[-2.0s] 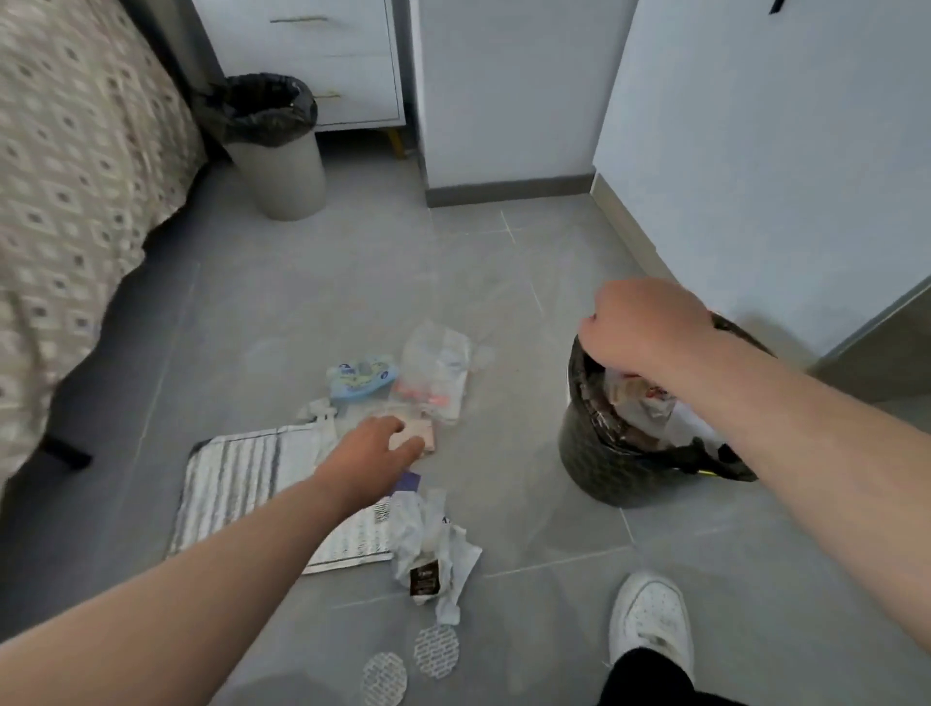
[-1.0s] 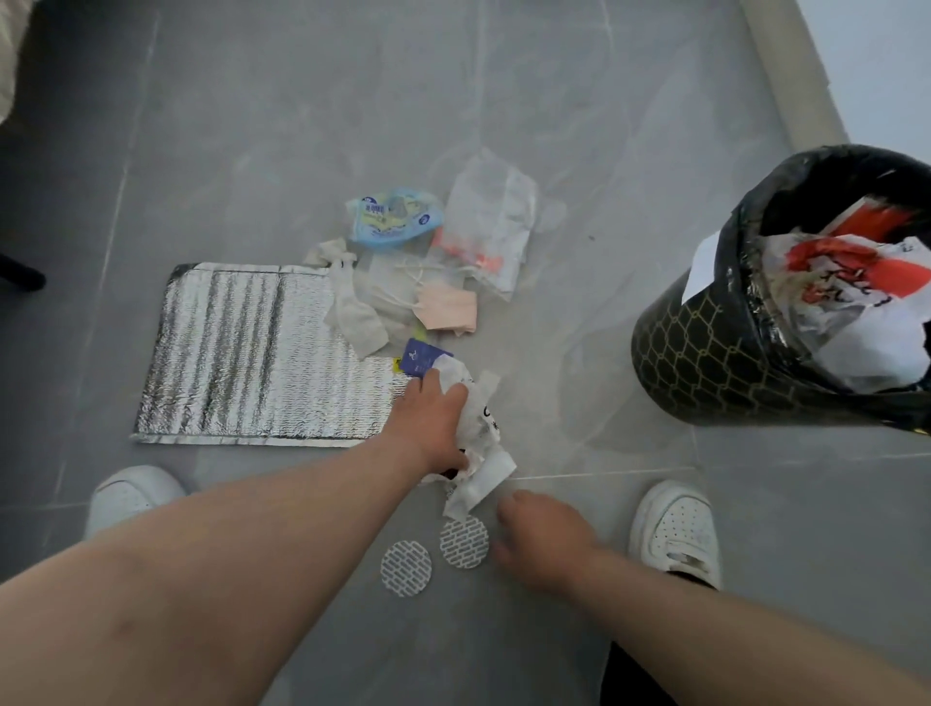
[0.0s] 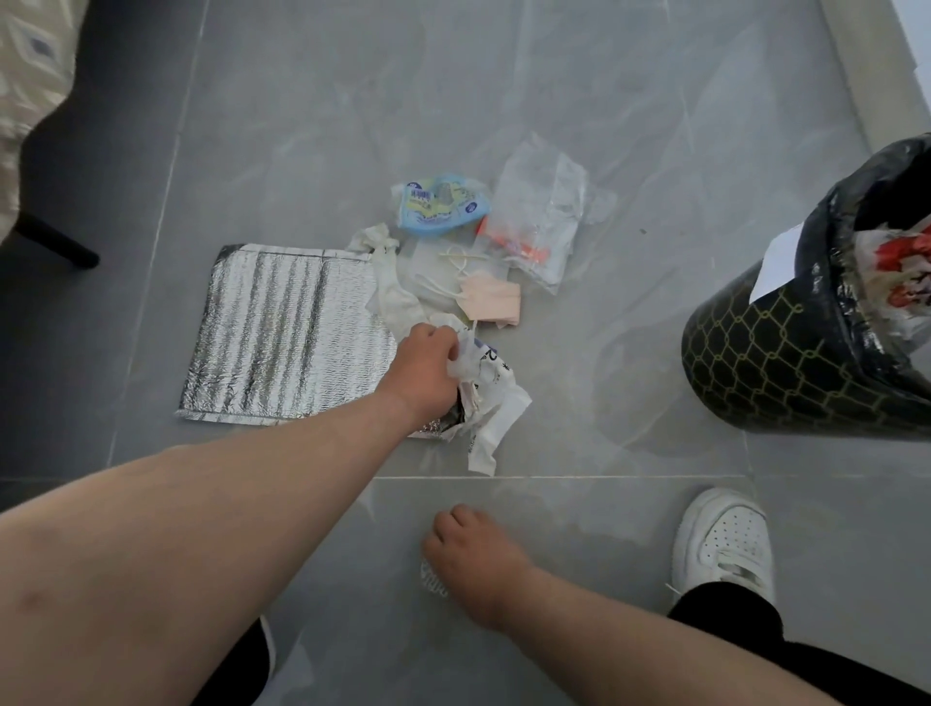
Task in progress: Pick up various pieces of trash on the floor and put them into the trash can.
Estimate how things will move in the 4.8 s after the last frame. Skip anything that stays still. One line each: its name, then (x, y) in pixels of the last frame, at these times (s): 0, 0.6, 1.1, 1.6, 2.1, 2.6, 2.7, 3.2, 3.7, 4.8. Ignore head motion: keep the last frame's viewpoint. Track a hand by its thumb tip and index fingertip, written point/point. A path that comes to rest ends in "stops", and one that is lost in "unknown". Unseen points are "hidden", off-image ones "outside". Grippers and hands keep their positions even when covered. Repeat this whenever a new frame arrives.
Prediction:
crumpled white printed wrapper: (487, 396) (598, 242) outside outside outside outside hidden hidden hidden hidden
round printed seal: (433, 576) (665, 378) outside outside (892, 325) outside outside hidden hidden hidden
clear plastic wrapper: (538, 199) (538, 199) (538, 199) (538, 199) (538, 199) (538, 199) (538, 199) (538, 199) (539, 184) outside
left hand: (442, 380)/(452, 361) (525, 267)/(534, 240) outside outside outside/(896, 200) (761, 311)/(718, 265) (589, 334)/(568, 312) (436, 323)/(441, 250) (403, 302)/(406, 238) (548, 143)/(567, 145)
right hand: (475, 620)/(454, 582) (665, 371)/(688, 389) outside outside (866, 362)/(898, 269) outside (900, 96)/(864, 114) (539, 295)/(538, 283) (518, 250)/(539, 193) (865, 84)/(865, 16)

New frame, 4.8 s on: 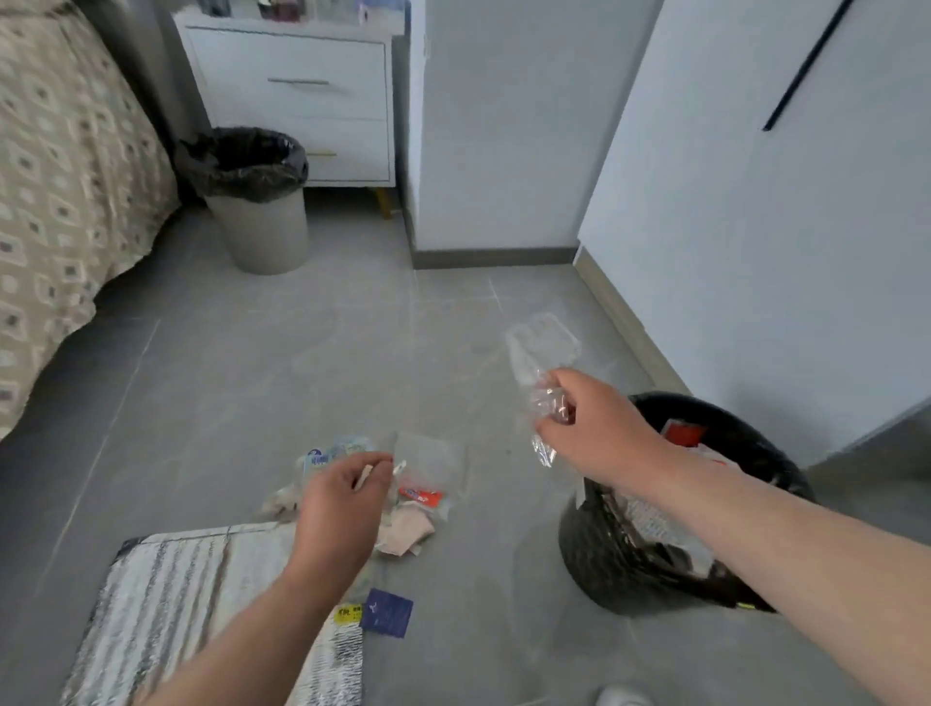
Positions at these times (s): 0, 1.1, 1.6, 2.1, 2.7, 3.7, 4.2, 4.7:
clear plastic wrapper: (543, 376) (681, 471) (677, 496) hidden hidden hidden hidden hidden
clear bag with red zipper and pink paper: (419, 492) (419, 492) (419, 492) (405, 486) (417, 512) (663, 402) (804, 415) (655, 499)
white paper sheet: hidden hidden hidden hidden (340, 538) (514, 400) (702, 470) hidden
left hand: (383, 458)/(396, 456) (655, 549)/(608, 436) (481, 547)/(458, 506) (350, 564)/(339, 496) (308, 555)/(325, 552) (515, 445)/(511, 441) (716, 481)/(697, 489) (670, 539)/(609, 436)
right hand: (537, 416)/(529, 382) (649, 549)/(636, 473) (609, 429)/(602, 417) (412, 497)/(415, 467) (428, 526)/(430, 520) (663, 431)/(660, 423) (828, 431)/(824, 423) (675, 542)/(675, 502)

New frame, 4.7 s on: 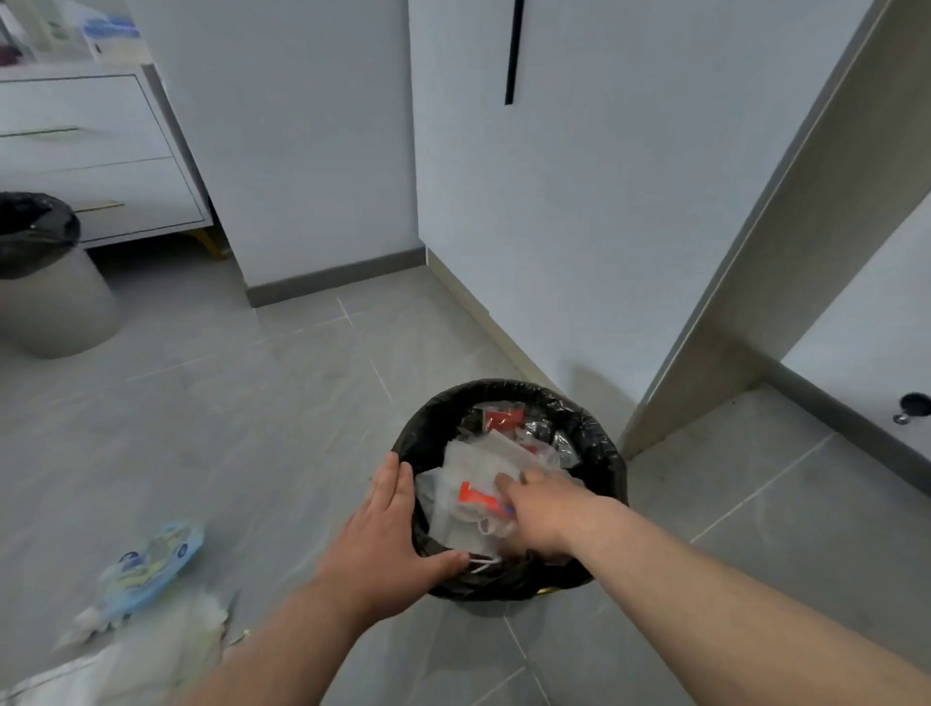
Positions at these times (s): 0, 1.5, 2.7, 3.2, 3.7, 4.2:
clear bag with red zipper and pink paper: (483, 495) hidden (514, 515) (514, 515) (514, 515) hidden
light blue packet: (150, 569) (146, 556) (26, 503) (362, 397) (447, 463) (447, 463)
frosted plastic bag: (167, 640) (146, 662) (215, 567) (529, 444) (634, 391) (499, 466)
left hand: (468, 544)/(403, 449) (132, 595)/(146, 581) outside (339, 440)/(359, 439) (485, 486)/(441, 425) (472, 539)/(393, 448)
right hand: (495, 539)/(502, 492) (141, 653)/(224, 625) (222, 578)/(219, 555) (550, 450)/(543, 429) (632, 403)/(626, 383) (457, 536)/(484, 476)

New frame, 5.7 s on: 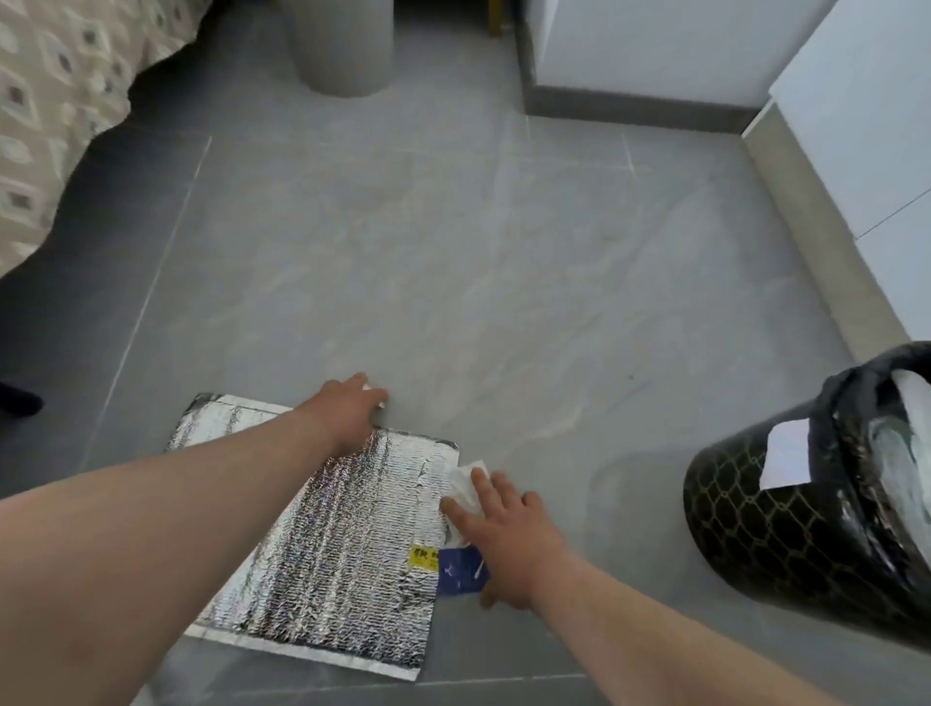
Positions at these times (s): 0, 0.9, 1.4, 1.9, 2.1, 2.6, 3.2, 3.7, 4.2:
dark blue card with paper: (463, 568) (494, 454) (924, 395) outside outside (901, 456) outside stops
small crumpled tissue: (372, 393) (362, 383) (695, 393) hidden hidden hidden hidden hidden hidden
silver foil bag: (320, 536) (320, 536) (320, 536) (320, 536) (320, 536) (320, 536) (320, 536) (303, 549) (314, 527)
tiny white scrap: hidden (512, 580) (512, 580) (512, 580) (512, 580) (512, 580) (512, 580) (507, 553) (502, 524)
left hand: (366, 421)/(385, 391) (361, 378)/(365, 375) (763, 387)/(760, 410) outside outside outside (386, 544)/(349, 507) (359, 568)/(239, 525) (278, 530)/(276, 543)
right hand: (483, 592)/(446, 491) (503, 482)/(511, 482) outside outside outside (891, 574)/(883, 479) (622, 481)/(617, 478) (508, 594)/(511, 559) (512, 532)/(510, 541)

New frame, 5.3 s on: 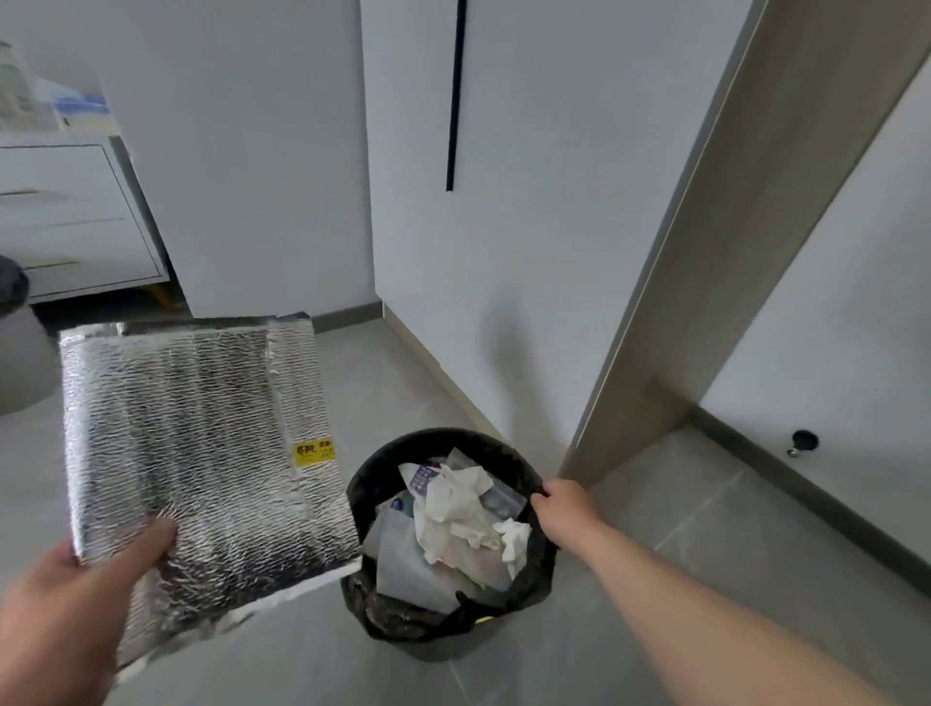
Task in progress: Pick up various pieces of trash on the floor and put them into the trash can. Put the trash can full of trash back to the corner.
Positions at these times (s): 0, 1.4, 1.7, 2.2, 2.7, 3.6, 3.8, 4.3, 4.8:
black patterned trash can: (451, 536) (451, 536) (409, 547) (362, 557) (304, 438) hidden hidden hidden hidden
silver foil bag: hidden (427, 526) (406, 532) (355, 538) (286, 382) hidden hidden hidden hidden
right hand: (535, 497)/(533, 508) (503, 497)/(505, 462) (495, 507)/(500, 474) (453, 514)/(440, 499) (404, 346)/(378, 346) unknown

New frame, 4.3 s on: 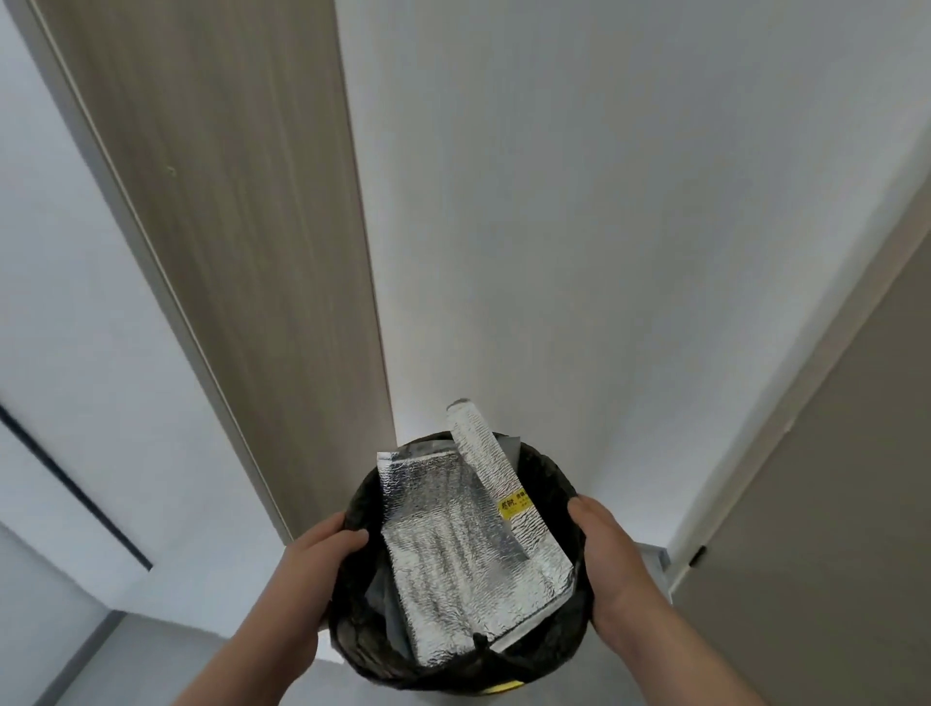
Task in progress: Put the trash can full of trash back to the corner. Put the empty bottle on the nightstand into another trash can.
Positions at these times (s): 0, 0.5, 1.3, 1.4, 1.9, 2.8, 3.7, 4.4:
black patterned trash can: (461, 563) (480, 458) (471, 501) (471, 510) (452, 538) (440, 536) (446, 378) hidden
silver foil bag: (468, 550) (486, 444) (474, 493) (474, 504) (455, 529) (444, 527) (446, 374) hidden
left hand: (368, 540)/(388, 517) (416, 434)/(430, 423) (441, 478)/(440, 473) (443, 486)/(440, 484) (429, 523)/(427, 517) (416, 521)/(414, 508) (393, 324)/(386, 327) unknown
right hand: (566, 501)/(546, 498) (554, 420)/(541, 415) (506, 481)/(510, 479) (504, 494)/(508, 493) (478, 520)/(483, 519) (471, 515)/(480, 518) (442, 328)/(434, 331) outside

